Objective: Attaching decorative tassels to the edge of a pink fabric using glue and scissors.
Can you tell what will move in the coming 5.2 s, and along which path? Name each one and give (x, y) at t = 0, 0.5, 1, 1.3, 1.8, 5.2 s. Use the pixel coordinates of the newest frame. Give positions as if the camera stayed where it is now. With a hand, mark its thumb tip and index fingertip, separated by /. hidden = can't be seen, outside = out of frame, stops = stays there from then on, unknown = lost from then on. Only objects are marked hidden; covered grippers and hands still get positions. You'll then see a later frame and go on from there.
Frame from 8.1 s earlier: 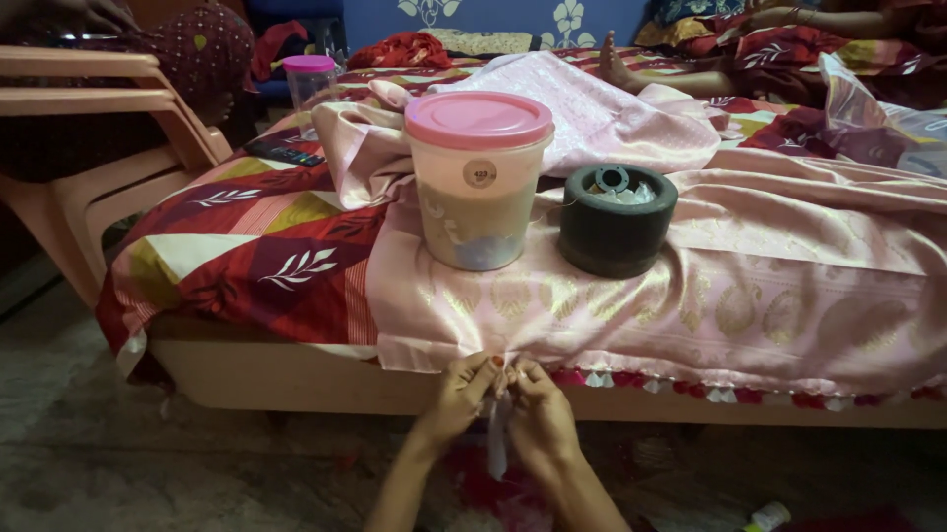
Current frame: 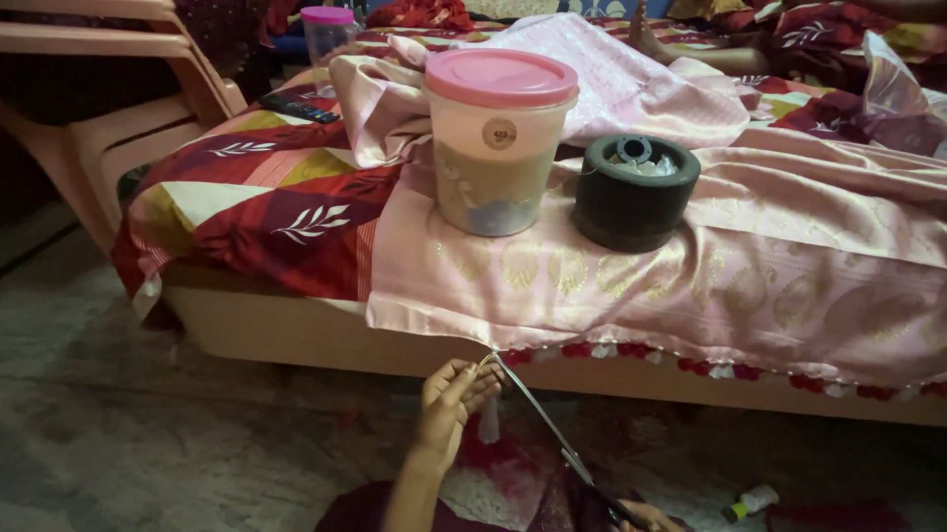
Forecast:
left hand: (470, 366)/(478, 368) (476, 372)/(483, 376) (475, 368)/(483, 374) (475, 369)/(483, 374) (477, 364)/(487, 372) (493, 370)/(495, 370)

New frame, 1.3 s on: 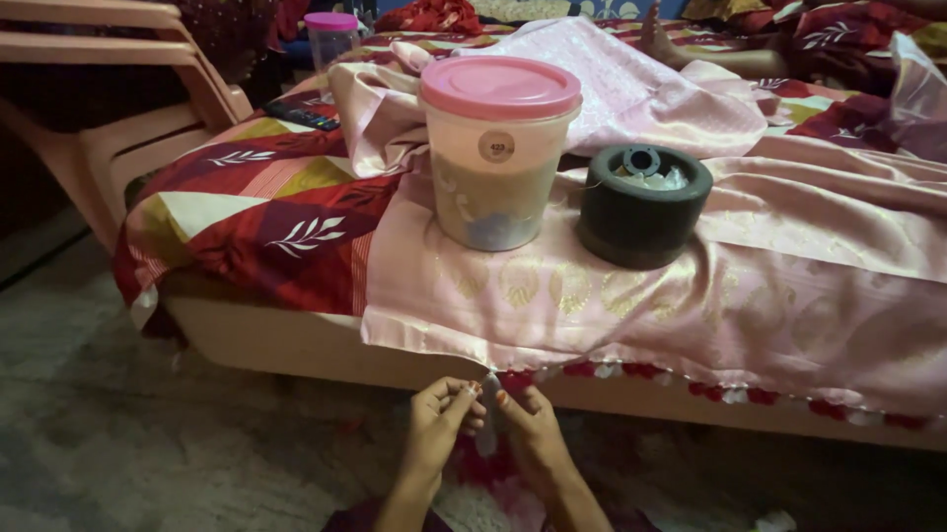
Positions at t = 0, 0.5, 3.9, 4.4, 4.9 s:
white thread bundle: (487, 418) (490, 437) (495, 446) (500, 427) (499, 426)
left hand: (471, 387)/(480, 392) (473, 383)/(484, 391) (490, 389)/(492, 388) (491, 387)/(493, 385) (506, 382)/(513, 390)

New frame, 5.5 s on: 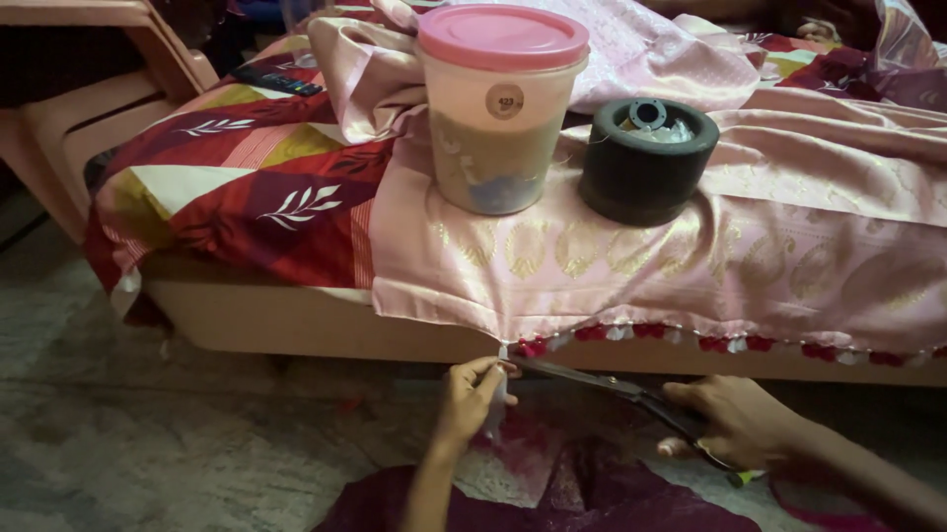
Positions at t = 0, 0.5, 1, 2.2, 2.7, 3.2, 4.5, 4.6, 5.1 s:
white thread bundle: (497, 402) (493, 411) (495, 407) (512, 424) (527, 470) (603, 530) (522, 433) stops
large metal scissors: (627, 390) (607, 385) (612, 391) hidden hidden hidden hidden hidden hidden
left hand: (501, 367)/(512, 372) (497, 369)/(503, 387) (497, 368)/(494, 384) (506, 389)/(522, 390) (484, 395)/(493, 393) (486, 373)/(477, 375) (488, 341)/(490, 334) (486, 336)/(494, 333) (523, 345)/(523, 343)
right hand: (662, 455)/(665, 398) (636, 433)/(635, 390) (630, 454)/(634, 407) unknown

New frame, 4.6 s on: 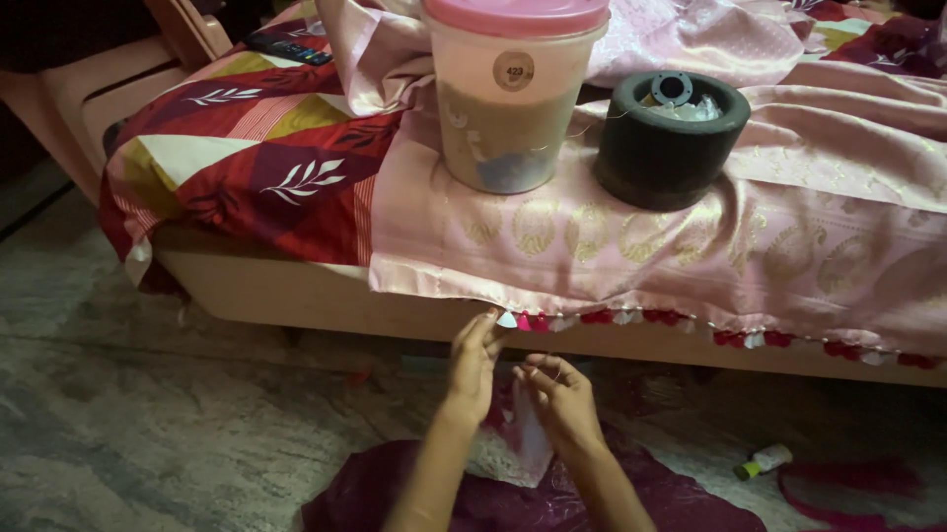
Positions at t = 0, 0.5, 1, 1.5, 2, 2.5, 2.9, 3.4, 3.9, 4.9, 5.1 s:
white thread bundle: (524, 415) (522, 419) (533, 421) (518, 412) (497, 385) (509, 388) (510, 377) (499, 386) (498, 382) (497, 374) (495, 383)
left hand: (489, 316)/(497, 313) (526, 327)/(526, 325) (467, 309)/(509, 300) (489, 306)/(492, 309) (489, 312)/(489, 316) (487, 312)/(488, 318) (492, 311)/(493, 316) (493, 311)/(493, 313) (489, 294)/(503, 300) (501, 317)/(516, 310) (504, 315)/(519, 308)
right hand: (533, 369)/(532, 360) (529, 381)/(522, 370) (535, 381)/(532, 371) (510, 364)/(507, 354) (501, 341)/(499, 335) (508, 339)/(506, 333) (507, 335)/(503, 325) (500, 329)/(496, 321) (500, 323)/(499, 309) (519, 297)/(520, 289) (513, 289)/(509, 281)

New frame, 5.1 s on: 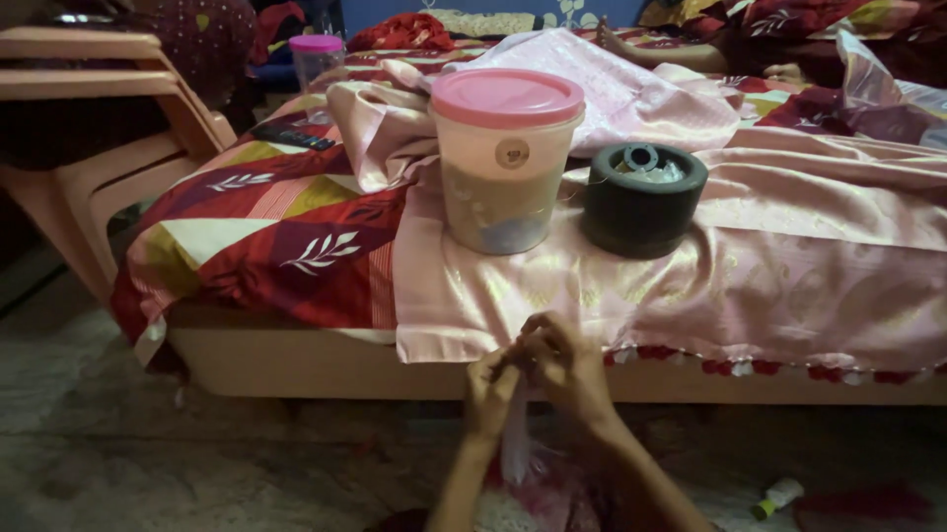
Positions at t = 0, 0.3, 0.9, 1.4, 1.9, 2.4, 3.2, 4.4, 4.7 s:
white thread bundle: (515, 432) (516, 415) (520, 346) (532, 300) (534, 409) (511, 449) hidden outside outside
small cream comb: hidden hidden hidden hidden hidden hidden outside outside (757, 531)
left hand: (515, 365)/(528, 356) (504, 368)/(521, 353) (500, 368)/(526, 360) (507, 363)/(530, 358) (510, 365)/(499, 352) (499, 376)/(487, 378) outside outside outside
right hand: (527, 339)/(522, 332) (521, 328)/(521, 326) (551, 262)/(542, 255) (571, 181)/(575, 181) (586, 457)/(583, 476) outside outside outside outside

